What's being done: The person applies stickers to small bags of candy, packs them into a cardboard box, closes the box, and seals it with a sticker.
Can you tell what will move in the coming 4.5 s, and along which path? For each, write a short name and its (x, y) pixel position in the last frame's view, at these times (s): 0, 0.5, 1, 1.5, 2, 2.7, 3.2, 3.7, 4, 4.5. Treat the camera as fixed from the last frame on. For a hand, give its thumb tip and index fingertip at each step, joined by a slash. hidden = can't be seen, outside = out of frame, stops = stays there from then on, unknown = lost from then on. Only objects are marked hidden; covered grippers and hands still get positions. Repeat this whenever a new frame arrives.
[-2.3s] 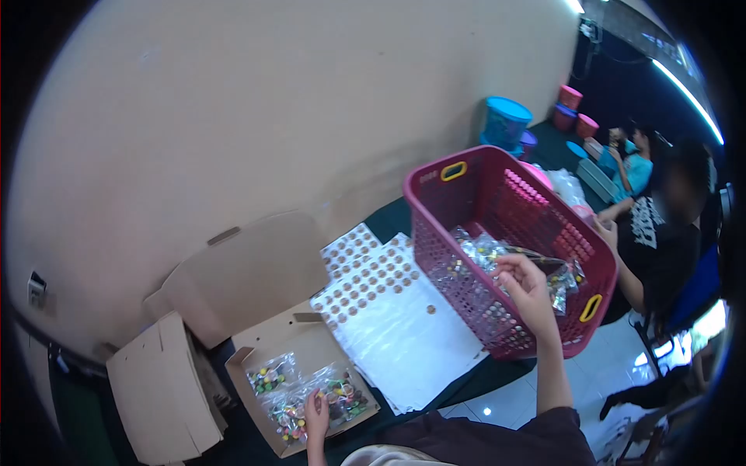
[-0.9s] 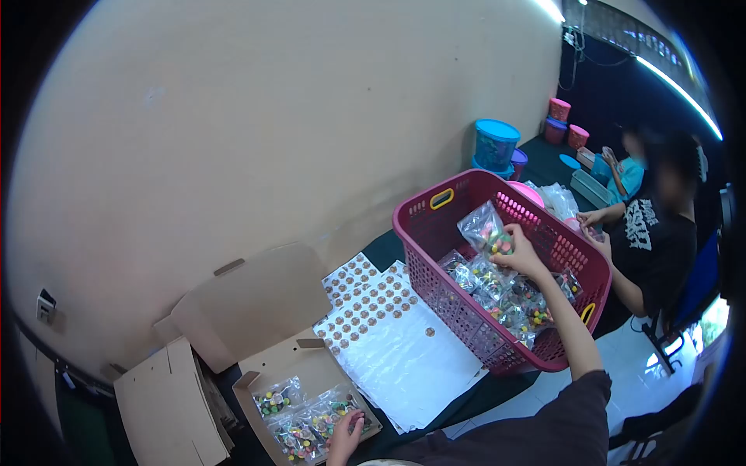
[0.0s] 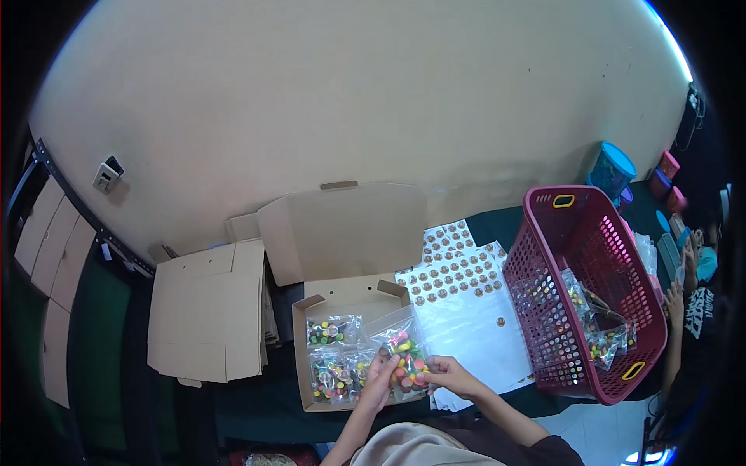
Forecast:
clear bag of colorful candy: (401, 356) (359, 350) (373, 351) (379, 340) (379, 343) (388, 348) (392, 343) (389, 355) stops
round brown sticker: hidden hidden (479, 291) (479, 291) (480, 292) (464, 295) (396, 348) (389, 360) stops
left hand: (395, 358)/(398, 350) (349, 353)/(359, 347) (372, 356)/(364, 351) (377, 346)/(371, 343) (377, 350)/(371, 345) (385, 352)/(380, 345) (383, 350)/(379, 341) (379, 361)/(379, 354) stops
right hand: (419, 376)/(415, 372) (436, 337)/(432, 345) (477, 293)/(480, 291) (478, 290)/(484, 289) (479, 292)/(484, 290) (467, 291)/(466, 295) (408, 351)/(408, 347) (399, 365)/(400, 360) stops

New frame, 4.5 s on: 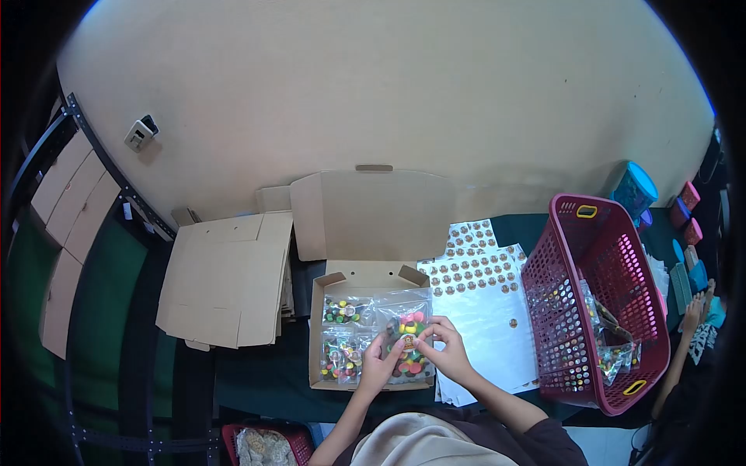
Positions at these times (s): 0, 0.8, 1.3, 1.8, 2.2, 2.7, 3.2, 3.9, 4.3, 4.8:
clear bag of colorful candy: (408, 337) (407, 337) (409, 335) (411, 334) (408, 341) (392, 351) (383, 338) (397, 337) (369, 326) (386, 316)
left hand: (402, 342)/(399, 333) (400, 345)/(395, 331) (400, 341)/(400, 330) (403, 344)/(402, 329) (381, 328)/(380, 316) (383, 329)/(382, 328) (365, 312)/(363, 313) (394, 332)/(393, 330) (348, 310)/(352, 315) (361, 316)/(355, 302)
right hand: (416, 344)/(422, 341) (408, 353)/(413, 335) (416, 345)/(416, 333) (410, 334)/(415, 323) (412, 345)/(419, 327) (410, 342)/(415, 338) (413, 340)/(418, 338) (402, 335)/(407, 326) (393, 338)/(398, 333) (422, 320)/(418, 320)

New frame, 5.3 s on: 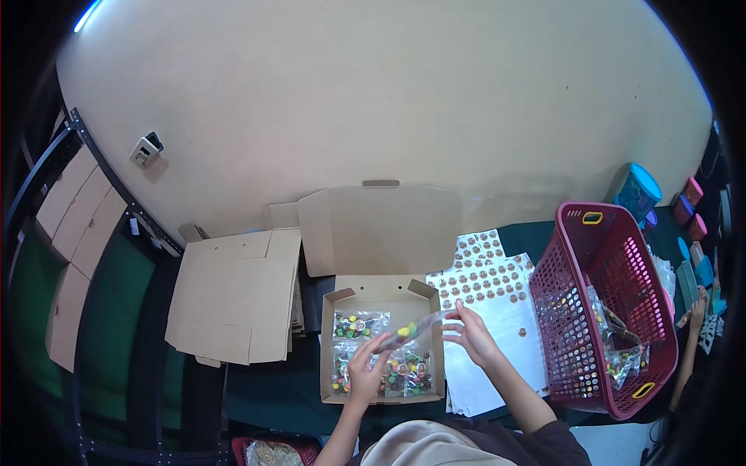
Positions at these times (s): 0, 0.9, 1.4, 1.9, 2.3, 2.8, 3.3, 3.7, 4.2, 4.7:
clear bag of colorful candy: hidden hidden hidden hidden hidden hidden (581, 349) (637, 283) (451, 365) (416, 347)
left hand: (393, 354)/(385, 337) (387, 350)/(376, 332) (395, 352)/(385, 335) (390, 365)/(385, 354) (398, 372)/(396, 364) (421, 373)/(423, 368) (418, 375)/(419, 370) (414, 374)/(416, 369) (452, 384)/(449, 377) (412, 352)/(415, 349)
right hand: (458, 306)/(451, 314) (419, 318)/(423, 311) (415, 337)/(408, 323) (483, 331)/(487, 340) (635, 325)/(634, 310) (576, 368)/(582, 365) (568, 367)/(575, 360) (640, 295)/(639, 282) (457, 366)/(462, 362) (428, 371)/(432, 361)

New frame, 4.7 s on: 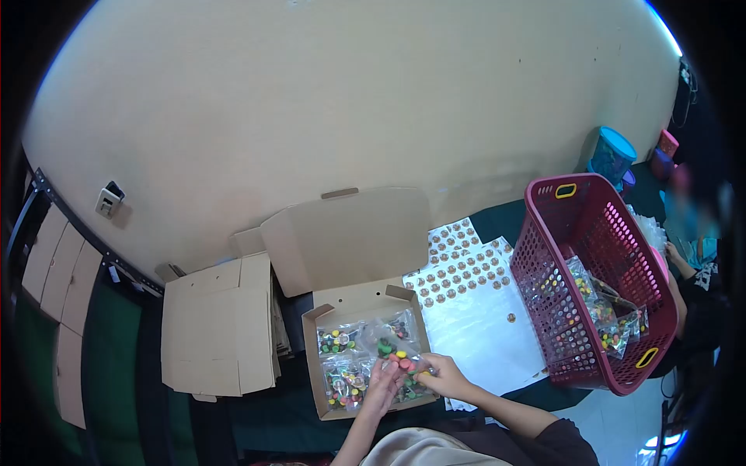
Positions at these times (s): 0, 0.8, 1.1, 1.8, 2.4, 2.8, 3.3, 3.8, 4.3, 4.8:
clear bag of colorful candy: (396, 356) (407, 345) (396, 341) (388, 338) (394, 338) (395, 340) (405, 346) (403, 360) stops
round brown sticker: hidden hidden hidden (498, 279) (498, 284) (487, 284) (417, 353) (408, 368) stops
left hand: (393, 362)/(396, 358) (401, 357)/(405, 354) (400, 348)/(400, 342) (383, 341)/(388, 337) (394, 344)/(395, 339) (399, 347)/(397, 339) (406, 355)/(410, 347) (401, 369)/(407, 362) (402, 376)/(406, 366) (401, 369)/(407, 361)
right hand: (413, 378)/(415, 368) (407, 358)/(408, 360) (453, 310)/(451, 310) (496, 284)/(501, 282) (495, 284)/(501, 283) (488, 284)/(489, 286) (428, 352)/(431, 338) (417, 371)/(424, 356) stops

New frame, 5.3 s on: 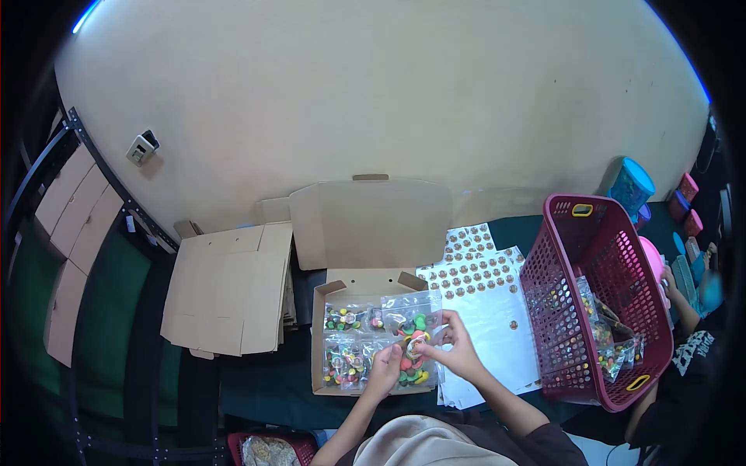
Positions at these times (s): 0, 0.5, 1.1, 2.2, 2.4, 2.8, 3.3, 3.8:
clear bag of colorful candy: (414, 339) (413, 341) (405, 338) (407, 340) (408, 344) (410, 353) (390, 348) (409, 345)
left hand: (400, 345)/(413, 342) (406, 348)/(412, 343) (399, 341)/(408, 346) (405, 345)/(410, 349) (394, 341)/(397, 335) (407, 349)/(409, 344) (373, 332)/(372, 332) (419, 355)/(411, 335)
right hand: (420, 345)/(436, 318) (412, 356)/(420, 336) (418, 349)/(417, 343) (412, 355)/(417, 347) (415, 357)/(418, 345) (418, 354)/(425, 338) (416, 361)/(423, 357) (415, 353)/(419, 340)

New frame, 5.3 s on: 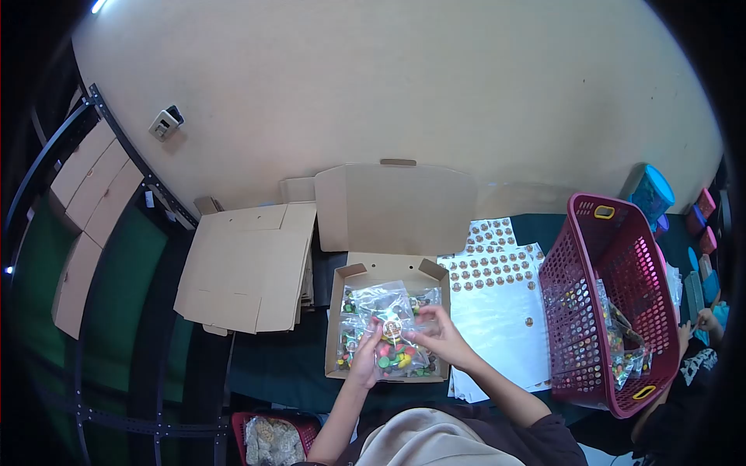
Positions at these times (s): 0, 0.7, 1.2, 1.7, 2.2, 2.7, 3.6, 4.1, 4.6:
clear bag of colorful candy: (390, 330) (367, 349) (362, 343) stops
clear bag of colorful candy: hidden hidden hidden hidden (597, 344) (631, 258) (409, 319) (395, 318) (404, 305)
round brown sticker: (393, 330) (370, 348) (371, 349) hidden hidden hidden hidden hidden hidden
left hand: (379, 328)/(385, 317) (366, 357)/(360, 351) (363, 357)/(354, 346) (412, 349)/(409, 340) (428, 343)/(430, 338) (415, 343)/(417, 337) (400, 326)/(408, 320) (390, 321)/(394, 319) (401, 312)/(402, 310)
right hand: (413, 334)/(418, 319) (380, 371)/(384, 352) (413, 351)/(408, 345) (630, 298)/(629, 288) (578, 369)/(585, 357) (656, 283)/(652, 275) (482, 302)/(481, 295) (525, 296)/(532, 285) (531, 288)/(534, 287)

